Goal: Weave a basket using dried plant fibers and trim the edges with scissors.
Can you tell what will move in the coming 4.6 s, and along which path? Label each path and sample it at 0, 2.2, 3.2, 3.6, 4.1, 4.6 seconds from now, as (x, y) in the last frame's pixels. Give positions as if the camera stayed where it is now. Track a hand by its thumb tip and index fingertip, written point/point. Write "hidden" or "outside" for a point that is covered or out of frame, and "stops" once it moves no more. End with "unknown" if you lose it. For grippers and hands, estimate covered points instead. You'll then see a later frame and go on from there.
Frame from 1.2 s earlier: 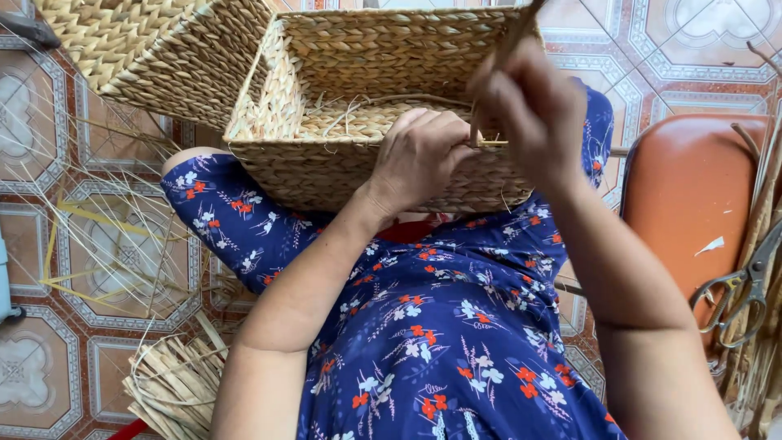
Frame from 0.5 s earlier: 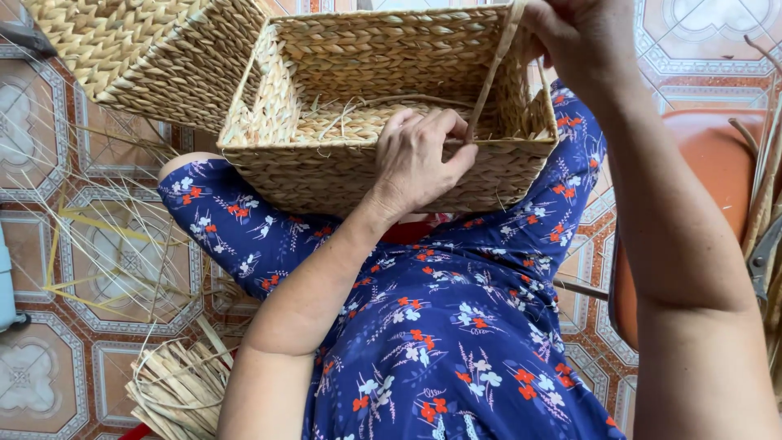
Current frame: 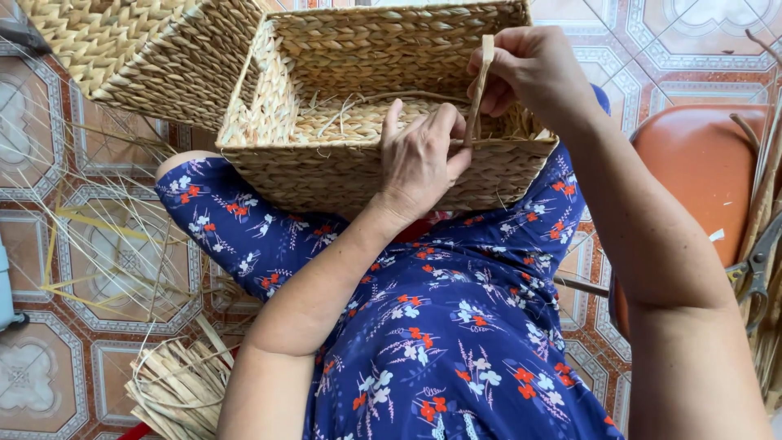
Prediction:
dried plant fiber strip: (480, 83) (477, 57) (487, 75) (486, 78) (483, 80) (475, 85)
left hand: (468, 148)/(457, 128) (477, 125)/(464, 131) (474, 146)/(465, 136) (468, 145)/(461, 127) (468, 143)/(459, 121) (478, 142)/(467, 128)
right hand: (482, 44)/(475, 65) (509, 24)/(503, 41) (491, 78)/(491, 84) (486, 84)/(485, 90) (487, 89)/(487, 94) (481, 109)/(481, 104)

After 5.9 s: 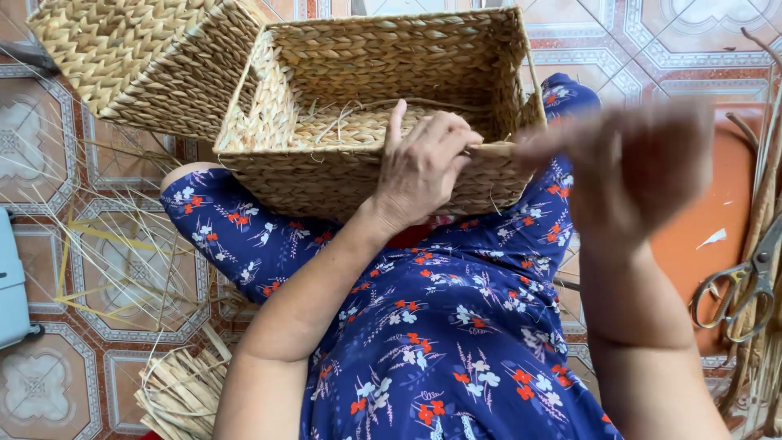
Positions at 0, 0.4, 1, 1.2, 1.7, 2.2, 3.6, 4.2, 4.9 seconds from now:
dried plant fiber strip: (525, 149) (462, 64) (491, 83) (489, 84) (487, 92) (481, 113) (519, 188) (488, 79) (493, 102)
left hand: (474, 155)/(474, 139) (470, 130)/(460, 139) (477, 147)/(466, 139) (477, 150)/(464, 138) (475, 146)/(462, 122) (470, 151)/(464, 134) (465, 149)/(457, 142) (465, 153)/(464, 141) (480, 149)/(465, 132)
right hand: (604, 115)/(622, 120) (492, 42)/(454, 20) (496, 59)/(484, 68) (491, 71)/(483, 76) (481, 81)/(474, 87) (484, 116)/(486, 120) (521, 193)/(516, 189) (496, 43)/outside (494, 75)/(487, 79)

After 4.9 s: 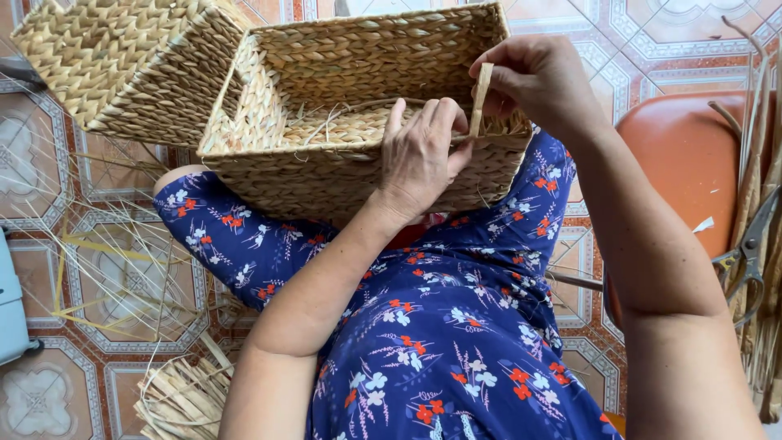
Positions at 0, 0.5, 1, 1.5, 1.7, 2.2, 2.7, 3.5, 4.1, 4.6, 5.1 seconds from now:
dried plant fiber strip: (481, 95) (479, 98) (473, 106) (476, 116) (478, 138) (557, 128) (487, 82) (491, 103) (487, 116) (491, 121) (507, 171)
left hand: (470, 143)/(455, 126) (471, 144)/(456, 125) (469, 147)/(456, 124) (471, 123)/(460, 129) (476, 124)/(459, 132) (480, 155)/(472, 139) (475, 127)/(468, 126) (480, 148)/(467, 133) (476, 152)/(468, 129) (478, 128)/(467, 135) (477, 141)/(471, 135)
right hand: (481, 68)/(474, 72) (478, 72)/(473, 80) (473, 88)/(468, 94) (495, 153)/(489, 130) (488, 161)/(486, 156) (612, 108)/(621, 113) (496, 48)/(486, 35) (501, 92)/(488, 89) (495, 108)/(485, 106) (513, 149)/(513, 129) (535, 200)/(539, 199)

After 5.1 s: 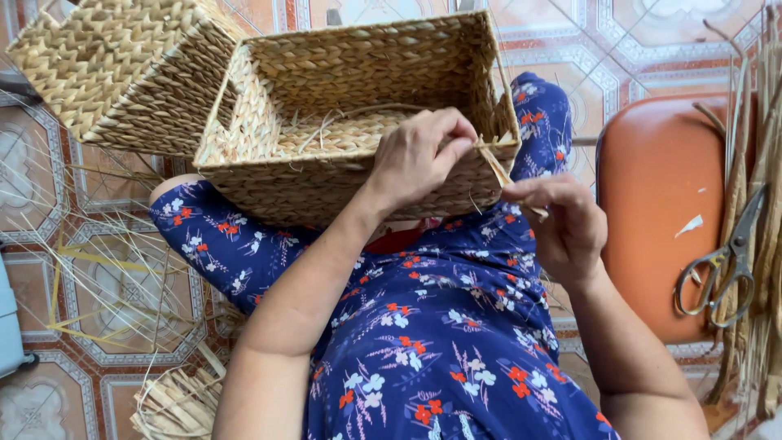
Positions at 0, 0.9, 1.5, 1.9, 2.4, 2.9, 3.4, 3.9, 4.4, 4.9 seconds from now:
rectangular woven basket: (358, 120) (357, 123) (354, 120) (357, 117) (352, 122) (356, 123) (356, 122) (352, 131) (341, 133) (342, 132)
dried plant fiber strip: (501, 175) (479, 95) (480, 118) (481, 120) (482, 126) (484, 138) (520, 160) (470, 99) (474, 117) (476, 128)
left hand: (472, 145)/(466, 140) (478, 137)/(468, 137) (477, 156)/(463, 125) (477, 154)/(467, 131) (482, 134)/(467, 137) (482, 134)/(471, 141) (478, 157)/(477, 145) (477, 152)/(464, 146) (478, 155)/(465, 144) (477, 163)/(460, 139)
right hand: (530, 203)/(533, 203) (481, 67)/(468, 59) (488, 105)/(479, 103) (485, 108)/(478, 105) (502, 139)/(502, 112) (490, 162)/(489, 155) (580, 175)/(584, 172) (473, 51)/(475, 40) (486, 99)/(481, 89) (485, 126)/(482, 117)

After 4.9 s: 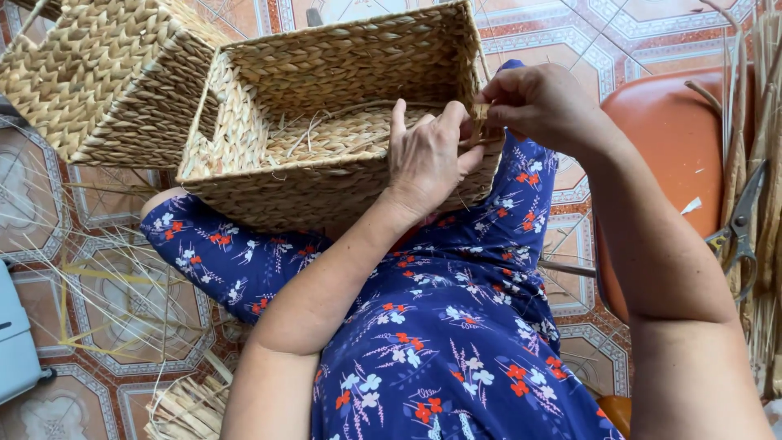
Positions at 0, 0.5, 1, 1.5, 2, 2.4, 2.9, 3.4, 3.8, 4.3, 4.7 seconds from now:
rectangular woven basket: (342, 119) (346, 118) (350, 117) (358, 112) (355, 117) (351, 118) (349, 119) (348, 121) (344, 122) (353, 120) (357, 118)
dried plant fiber strip: (480, 115) (484, 120) (485, 133) (513, 158) (493, 107) (493, 121) (485, 123) (486, 126) (483, 122) (495, 141) (514, 161)
left hand: (480, 151)/(463, 126) (477, 139)/(467, 131) (475, 128)/(469, 136) (487, 147)/(495, 133) (489, 141)/(476, 132) (484, 141)/(473, 132) (483, 146)/(466, 127) (482, 139)/(470, 131) (481, 134)/(470, 131) (491, 129)/(475, 139) (492, 145)/(493, 137)
right hand: (489, 113)/(486, 103) (487, 133)/(490, 125) (497, 155)/(500, 148) (534, 181)/(542, 178) (502, 77)/(509, 65) (498, 108)/(494, 98) (492, 104)/(486, 101) (487, 123)/(487, 114) (490, 130)/(481, 113) (488, 153)/(503, 147) (537, 166)/(536, 157)

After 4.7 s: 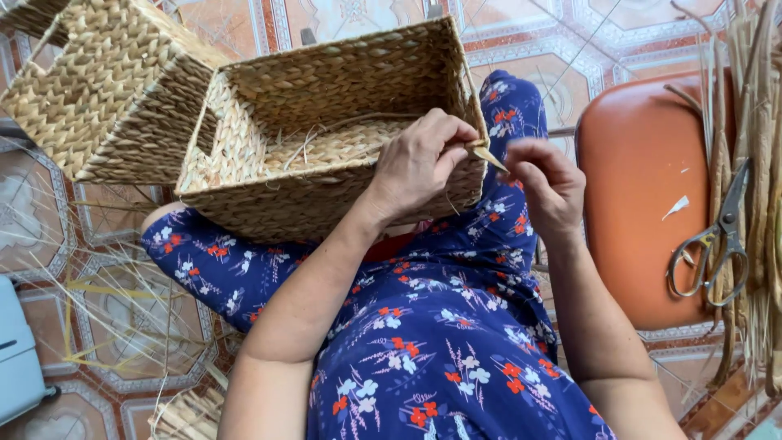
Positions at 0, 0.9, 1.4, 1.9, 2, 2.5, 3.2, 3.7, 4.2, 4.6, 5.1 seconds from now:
rectangular woven basket: (334, 130) (329, 131) (331, 131) (327, 133) (326, 133) (328, 134) (341, 134) (337, 136) (348, 132) (349, 128) (350, 109)
dried plant fiber strip: (491, 159) (473, 123) (466, 133) (464, 137) (463, 138) (465, 133) (479, 153) (479, 159) (482, 160) (496, 167) (477, 190)
left hand: (467, 145)/(467, 137) (478, 137)/(464, 139) (472, 153)/(459, 138) (464, 151)/(449, 134) (463, 153)/(451, 135) (467, 144)/(456, 131) (474, 138)/(460, 147) (470, 142)/(463, 140) (475, 161)/(475, 151) (478, 166)/(474, 154) (460, 195)/(450, 180)
right hand: (514, 162)/(512, 153) (487, 114)/(476, 103) (480, 119)/(470, 114) (470, 128)/(471, 124) (472, 131)/(473, 128) (470, 138)/(472, 133) (480, 160)/(490, 154) (486, 165)/(492, 166) (487, 171)/(497, 161) (507, 174)/(514, 170) (507, 184)/(515, 182)

